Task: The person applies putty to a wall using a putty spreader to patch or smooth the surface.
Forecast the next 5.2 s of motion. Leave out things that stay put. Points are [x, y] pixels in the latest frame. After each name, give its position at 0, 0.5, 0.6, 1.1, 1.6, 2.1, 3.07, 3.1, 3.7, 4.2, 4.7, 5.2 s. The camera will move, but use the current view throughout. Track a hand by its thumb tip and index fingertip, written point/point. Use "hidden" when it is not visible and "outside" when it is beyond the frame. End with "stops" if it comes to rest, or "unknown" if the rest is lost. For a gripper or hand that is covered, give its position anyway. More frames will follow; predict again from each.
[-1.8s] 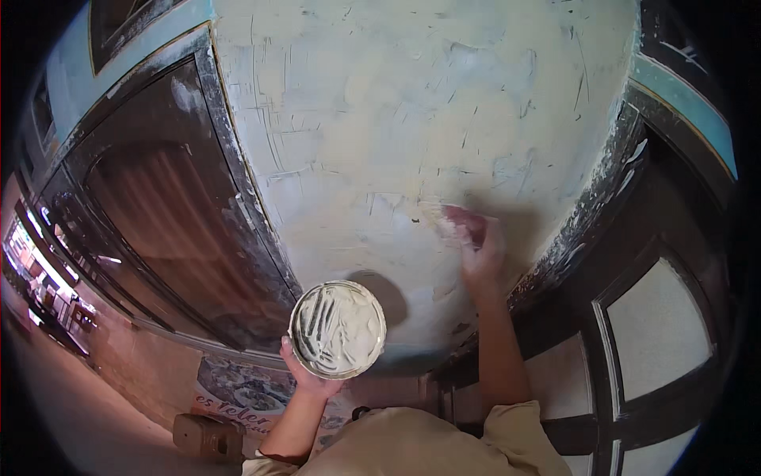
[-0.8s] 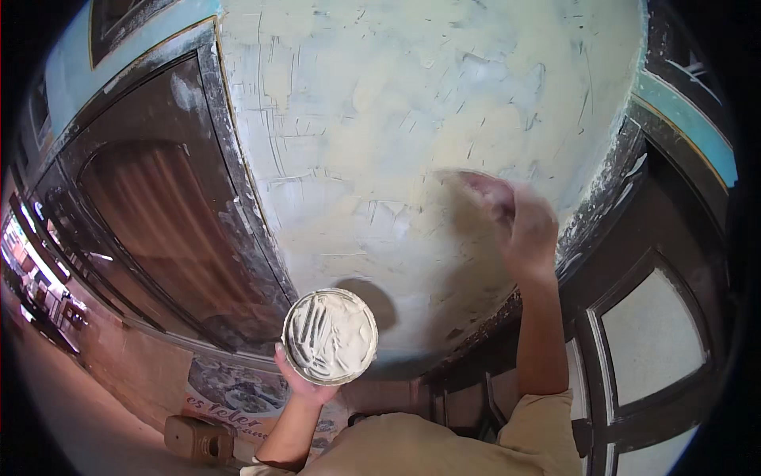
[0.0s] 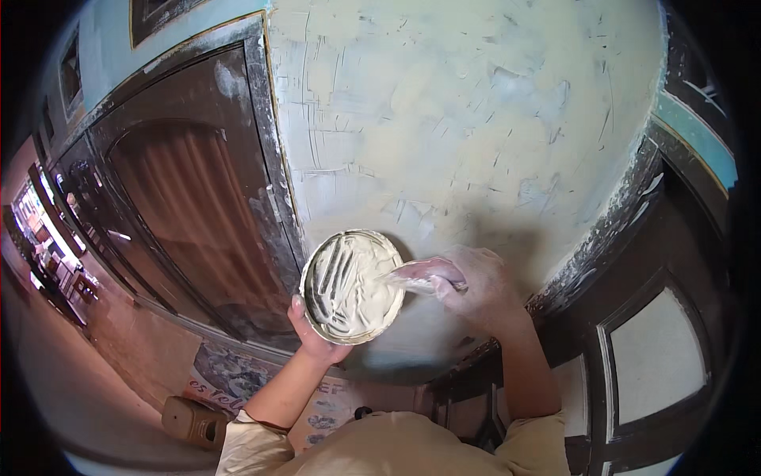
round putty container: [352, 287] [357, 294] [359, 294] [366, 304] [334, 330] [300, 355] [280, 344] [283, 345] [277, 358] [283, 365] [313, 366] [284, 349]
red putty spreader: [420, 275] [428, 262] [421, 266] [426, 266] [446, 267] [585, 40] outside outside outside outside outside [274, 9]
left hand: [290, 293]/[342, 261] [295, 307]/[347, 268] [296, 308]/[346, 270] [305, 322]/[355, 281] unknown
right hand: [439, 280]/[445, 264] [450, 265]/[459, 251] [446, 267]/[456, 252] [448, 275]/[456, 256] [472, 277]/[487, 269] [589, 28]/[621, 30] outside outside outside unknown

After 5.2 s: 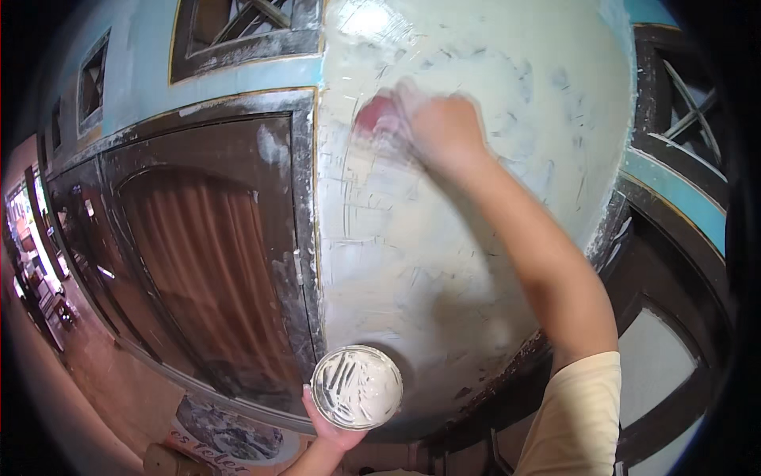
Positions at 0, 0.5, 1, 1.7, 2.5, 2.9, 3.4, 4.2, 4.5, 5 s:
round putty container: [357, 387] [332, 378] [382, 363] [431, 356] [500, 353] [499, 348] [491, 349] [470, 353] [479, 362] [483, 358]
red putty spreader: [383, 124] [387, 303] [450, 347] [481, 337] [531, 333] [552, 331] [562, 323] [580, 296] [637, 210] [641, 171]
left hand: [303, 385]/[350, 361] [280, 379]/[321, 355] [327, 361]/[370, 340] [400, 384]/[411, 346] [473, 370]/[482, 332] [461, 363]/[484, 323] [454, 353]/[484, 323] [434, 355]/[465, 327] [442, 368]/[473, 334] [450, 368]/[474, 333]
right hand: [388, 123]/[414, 103] [396, 297]/[411, 283] [454, 330]/[440, 338] [488, 328]/[499, 315] [539, 326]/[539, 319] [563, 331]/[568, 318] [568, 354]/[577, 314] [588, 309]/[580, 307] [639, 234]/[644, 216] [641, 188]/[645, 171]

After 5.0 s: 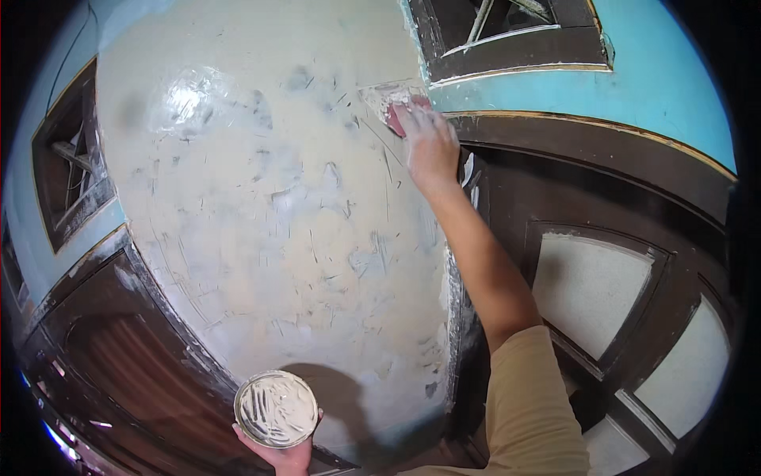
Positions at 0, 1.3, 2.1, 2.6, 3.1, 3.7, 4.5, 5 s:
round putty container: [276, 409] [290, 418] [302, 432] [310, 418] [352, 393] [360, 392] [325, 403] hidden
red putty spreader: [396, 108] [419, 305] [364, 384] [384, 377] [397, 361] [398, 361] [401, 250] [366, 264]
left hand: [232, 427]/[258, 390] [246, 434]/[273, 396] [259, 449]/[286, 412] [266, 439]/[290, 399] [316, 426]/[333, 383] [333, 422]/[341, 382] [287, 426]/[303, 391] unknown
right hand: [410, 128]/[402, 105] [430, 322]/[423, 306] [389, 396]/[386, 402] [413, 383]/[400, 377] [407, 353]/[403, 346] [406, 350]/[404, 324] [404, 250]/[409, 232] [390, 249]/[397, 231]

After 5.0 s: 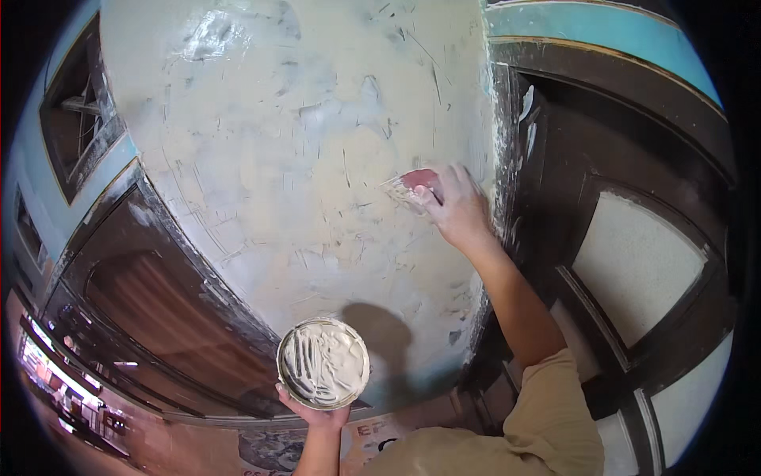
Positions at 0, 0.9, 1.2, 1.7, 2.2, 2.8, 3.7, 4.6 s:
round putty container: hidden hidden [335, 349] [320, 357] [378, 366] [405, 364] [356, 363] [341, 371]
red putty spreader: [411, 190] [392, 325] [385, 329] [372, 337] [450, 322] [464, 302] [392, 354] [366, 354]
right hand: [443, 175]/[453, 154] [396, 316]/[403, 292] [385, 319]/[391, 299] [382, 335]/[393, 317] [456, 313]/[459, 313] [473, 295]/[472, 297] [389, 347]/[401, 335] [359, 348]/[374, 334]

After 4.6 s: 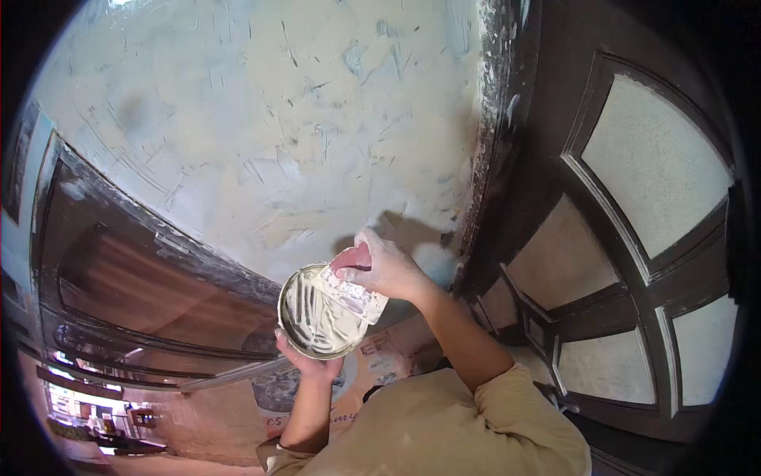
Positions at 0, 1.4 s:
round putty container: [322, 312] [361, 310]
red putty spreader: [352, 282] [452, 158]
left hand: [273, 330]/[304, 293] [308, 329]/[339, 285]
right hand: [340, 276]/[358, 252] [452, 147]/[466, 154]

